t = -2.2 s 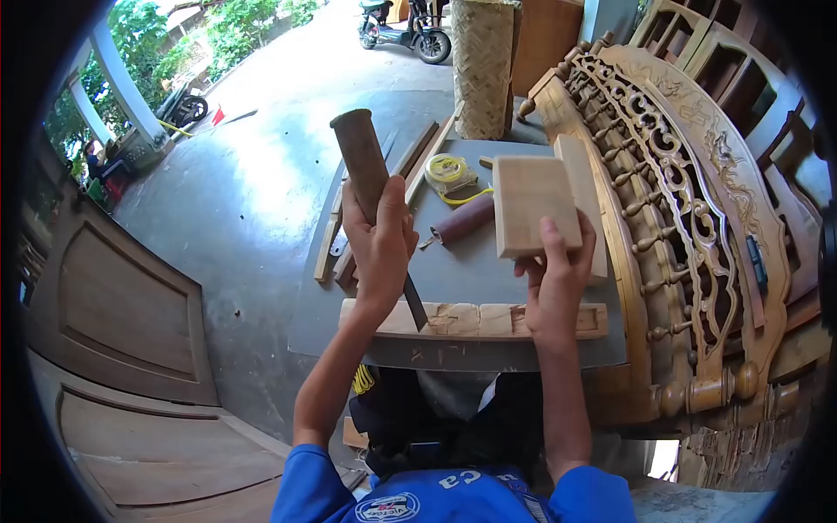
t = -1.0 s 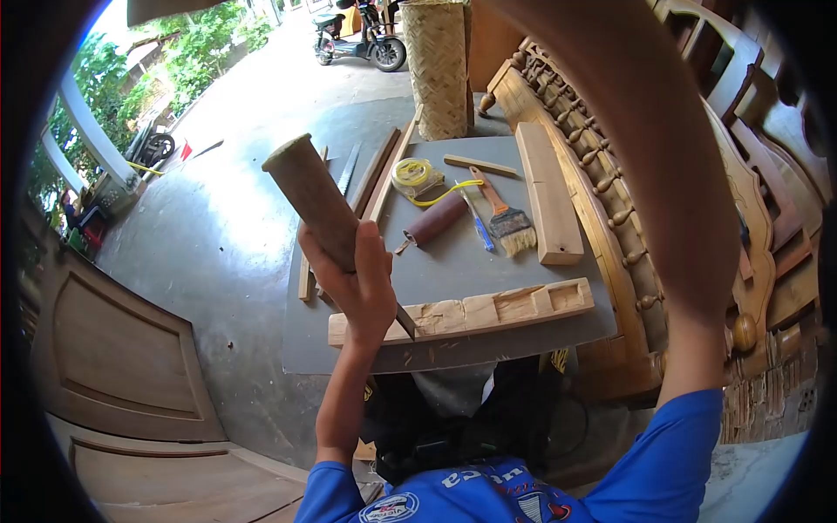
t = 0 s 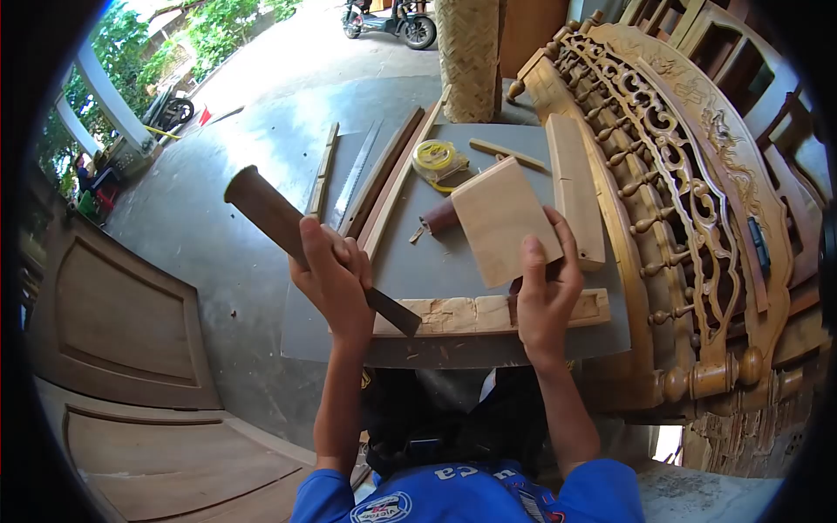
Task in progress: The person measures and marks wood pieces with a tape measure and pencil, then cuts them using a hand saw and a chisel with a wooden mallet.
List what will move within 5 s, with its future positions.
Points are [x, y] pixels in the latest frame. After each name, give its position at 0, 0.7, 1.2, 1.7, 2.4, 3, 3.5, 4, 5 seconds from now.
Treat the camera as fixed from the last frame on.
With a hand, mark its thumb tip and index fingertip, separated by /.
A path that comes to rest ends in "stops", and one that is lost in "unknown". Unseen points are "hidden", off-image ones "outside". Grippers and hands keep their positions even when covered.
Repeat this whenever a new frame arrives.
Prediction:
wooden-handled chisel: [320, 252] [332, 232] [313, 250] [314, 258] [328, 283] [353, 293] [374, 280] [375, 280] [282, 378]
wooden block mallet: [505, 222] [505, 221] [505, 221] [504, 220] [386, 54] hidden hidden [515, 173] [507, 229]
left hand: [307, 218]/[327, 221] [283, 205]/[331, 183] [306, 246]/[315, 206] [340, 263]/[334, 218] [386, 290]/[356, 251] [421, 294]/[368, 252] [427, 285]/[402, 260] [429, 290]/[387, 247] [328, 359]/[295, 324]
right hand: [529, 238]/[543, 211] [527, 234]/[542, 210] [528, 233]/[536, 211] [527, 233]/[537, 212] [622, 77]/outside unknown

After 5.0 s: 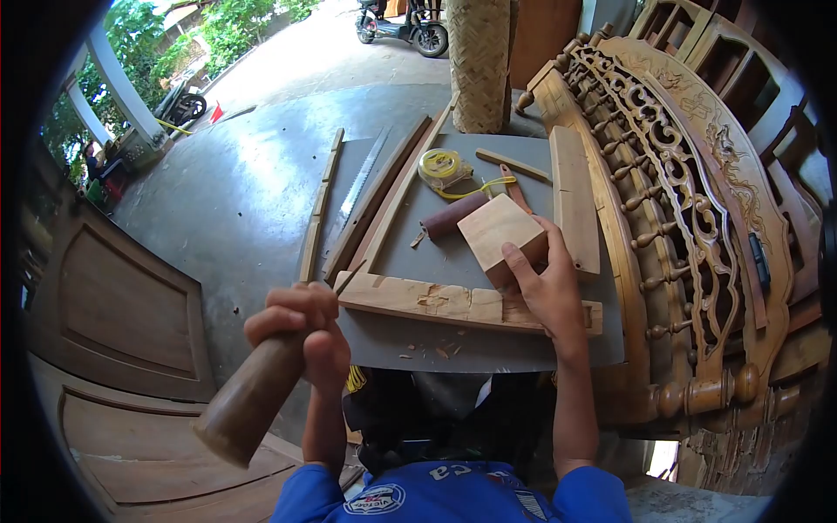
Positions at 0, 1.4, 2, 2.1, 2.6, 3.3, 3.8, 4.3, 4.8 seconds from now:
wooden-handled chisel: [277, 366] [585, 295] [547, 305] [547, 306] [546, 316] [537, 384] stops
notched wooden beam: [468, 306] [458, 312] [446, 314] [445, 314] [442, 326] [434, 334] stops
left hand: [320, 351]/[292, 318] [388, 337]/[377, 295] [382, 337]/[371, 298] [381, 336]/[369, 298] [371, 335]/[374, 292] [416, 354]/[370, 288] [431, 342]/[370, 304] [434, 349]/[373, 306] [433, 340]/[370, 306]
right hand: [508, 248]/[527, 225] [692, 287]/[678, 257] [626, 273]/[622, 263] [626, 277]/[621, 269] [612, 306]/[612, 277] [458, 366]/[448, 353] [467, 358]/[451, 356] [467, 352]/[457, 357] [462, 363]/[453, 363]

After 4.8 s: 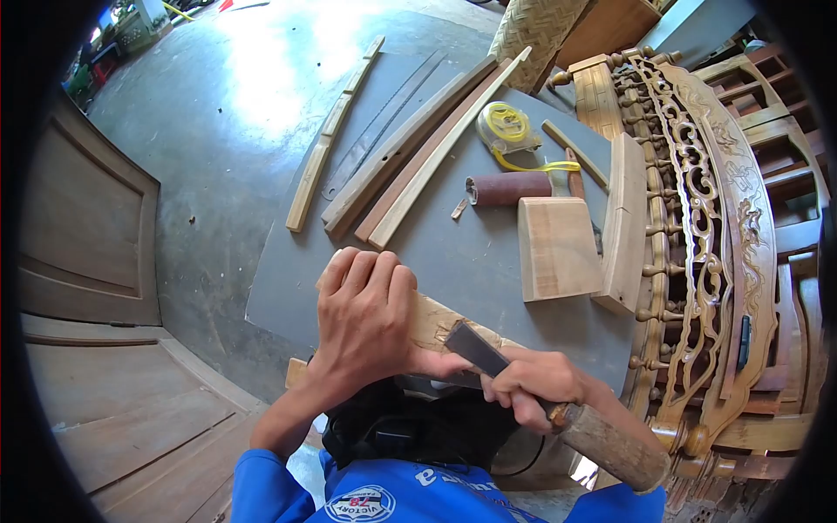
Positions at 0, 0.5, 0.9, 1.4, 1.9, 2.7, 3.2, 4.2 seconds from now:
wooden-handled chisel: [560, 413] [554, 415] [659, 361] [729, 408] [656, 243] [656, 242] [648, 247] [648, 247]
notched wooden beam: [451, 335] [457, 329] [472, 337] [487, 315] [382, 88] [417, 118] [392, 297] [407, 309]
yellow tape measure: [506, 128] [506, 128] [506, 128] [506, 128] [506, 128] [506, 128] [497, 121] [496, 445]
left hand: [475, 364]/[394, 296] [471, 360]/[391, 292] [462, 372]/[417, 280] [478, 356]/[481, 292] [515, 272]/[502, 128] unknown
right hand: [504, 398]/[500, 401] [507, 409]/[500, 398] [623, 352]/[596, 351] [726, 403]/[731, 376] [648, 255]/[661, 252] [636, 248]/[666, 221] [474, 147]/[511, 111] [481, 469]/[485, 452]

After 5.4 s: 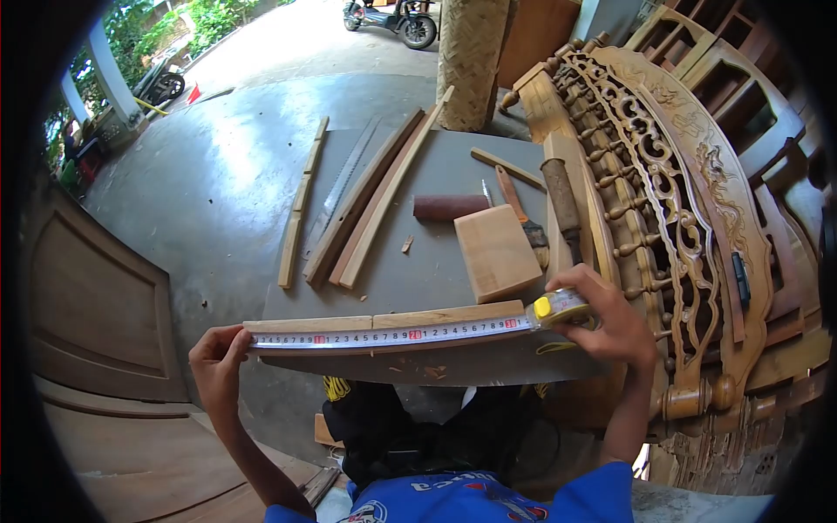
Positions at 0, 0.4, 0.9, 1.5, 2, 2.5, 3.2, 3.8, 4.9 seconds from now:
yellow tape measure: [560, 309] [559, 306] [557, 310] [561, 311] [560, 311] [564, 310] [552, 313] [516, 300] [539, 288]
blue ballpoint pen: [487, 194] [487, 194] [487, 194] [487, 194] [487, 194] [485, 191] [492, 175] [586, 251] [527, 359]
left hand: [244, 330]/[243, 328] [246, 331]/[244, 327] [244, 333]/[242, 327] [245, 334]/[242, 327] [248, 336]/[246, 327] [258, 349]/[267, 341] [274, 364]/[280, 337] [278, 361]/[284, 338] [279, 361]/[287, 336]
right hand: [560, 328]/[556, 288] [560, 328]/[555, 286] [559, 331]/[556, 289] [558, 330]/[557, 284] [558, 335]/[565, 277] [487, 177]/[480, 164] [489, 128]/[479, 125] [534, 226]/[500, 209] [482, 313]/[478, 290]

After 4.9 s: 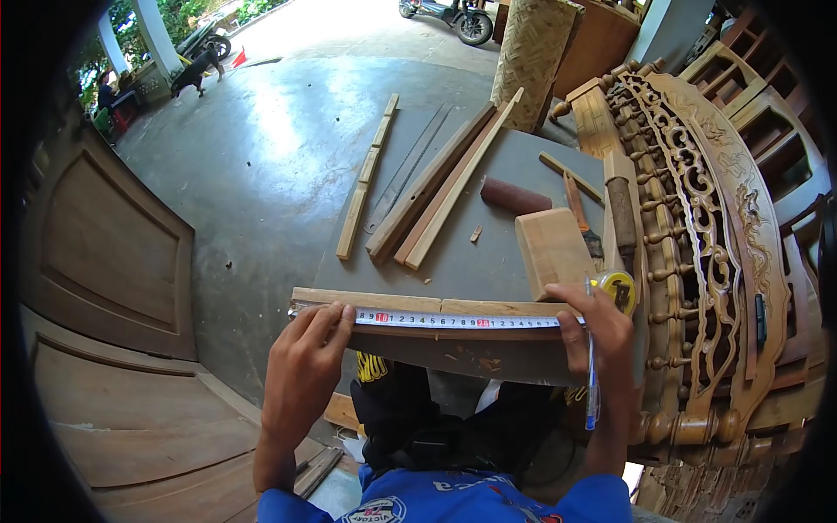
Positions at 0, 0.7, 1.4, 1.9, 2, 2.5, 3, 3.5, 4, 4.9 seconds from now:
yellow tape measure: [615, 294] [579, 284] [534, 250] [536, 250] [538, 252] [536, 251] [541, 252] [544, 253] [541, 256] [547, 262]
blue ballpoint pen: [591, 360] [464, 295] [458, 310] [458, 307] [458, 308] [459, 308] [459, 308] [459, 307] [460, 327] [461, 325]
left hand: [334, 334]/[349, 309] [347, 346]/[363, 307] [336, 332]/[371, 303] [337, 330]/[371, 302] [337, 331]/[370, 303] [339, 333]/[371, 303] [339, 336]/[371, 304] [342, 328]/[368, 306] stops
right hand: [565, 310]/[561, 288] [392, 285]/[416, 291] [395, 285]/[423, 295] stops

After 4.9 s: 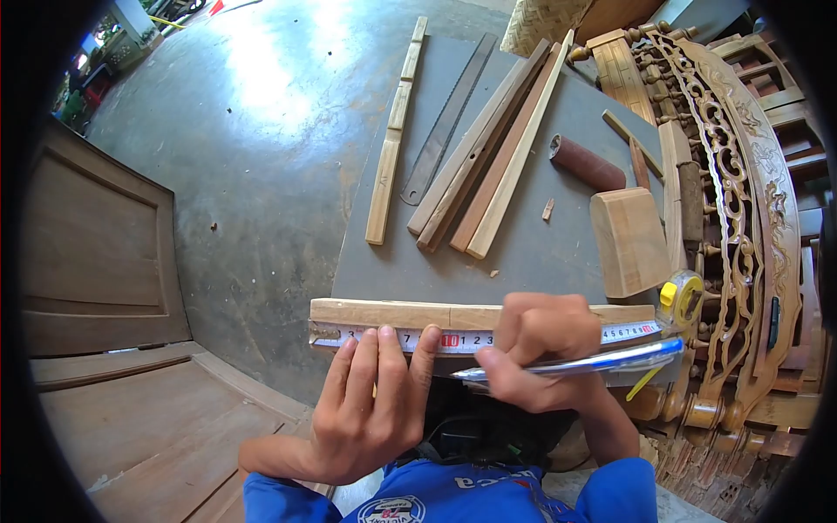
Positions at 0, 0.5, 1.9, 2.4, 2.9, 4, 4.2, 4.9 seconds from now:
yellow tape measure: [681, 297] [692, 307] [690, 304] [692, 302] [693, 302] [694, 312] [694, 312] [712, 315]
blue ballpoint pen: [573, 365] [724, 362] [659, 326] [658, 323] [658, 319] [660, 360] [658, 362] [741, 353]
right hand: [481, 356]/[531, 365] [732, 318]/[718, 322] [608, 307]/[632, 320] [605, 303]/[630, 317] [608, 297]/[631, 314] [606, 339]/[632, 349] [604, 340]/[630, 348] [715, 322]/[729, 288]

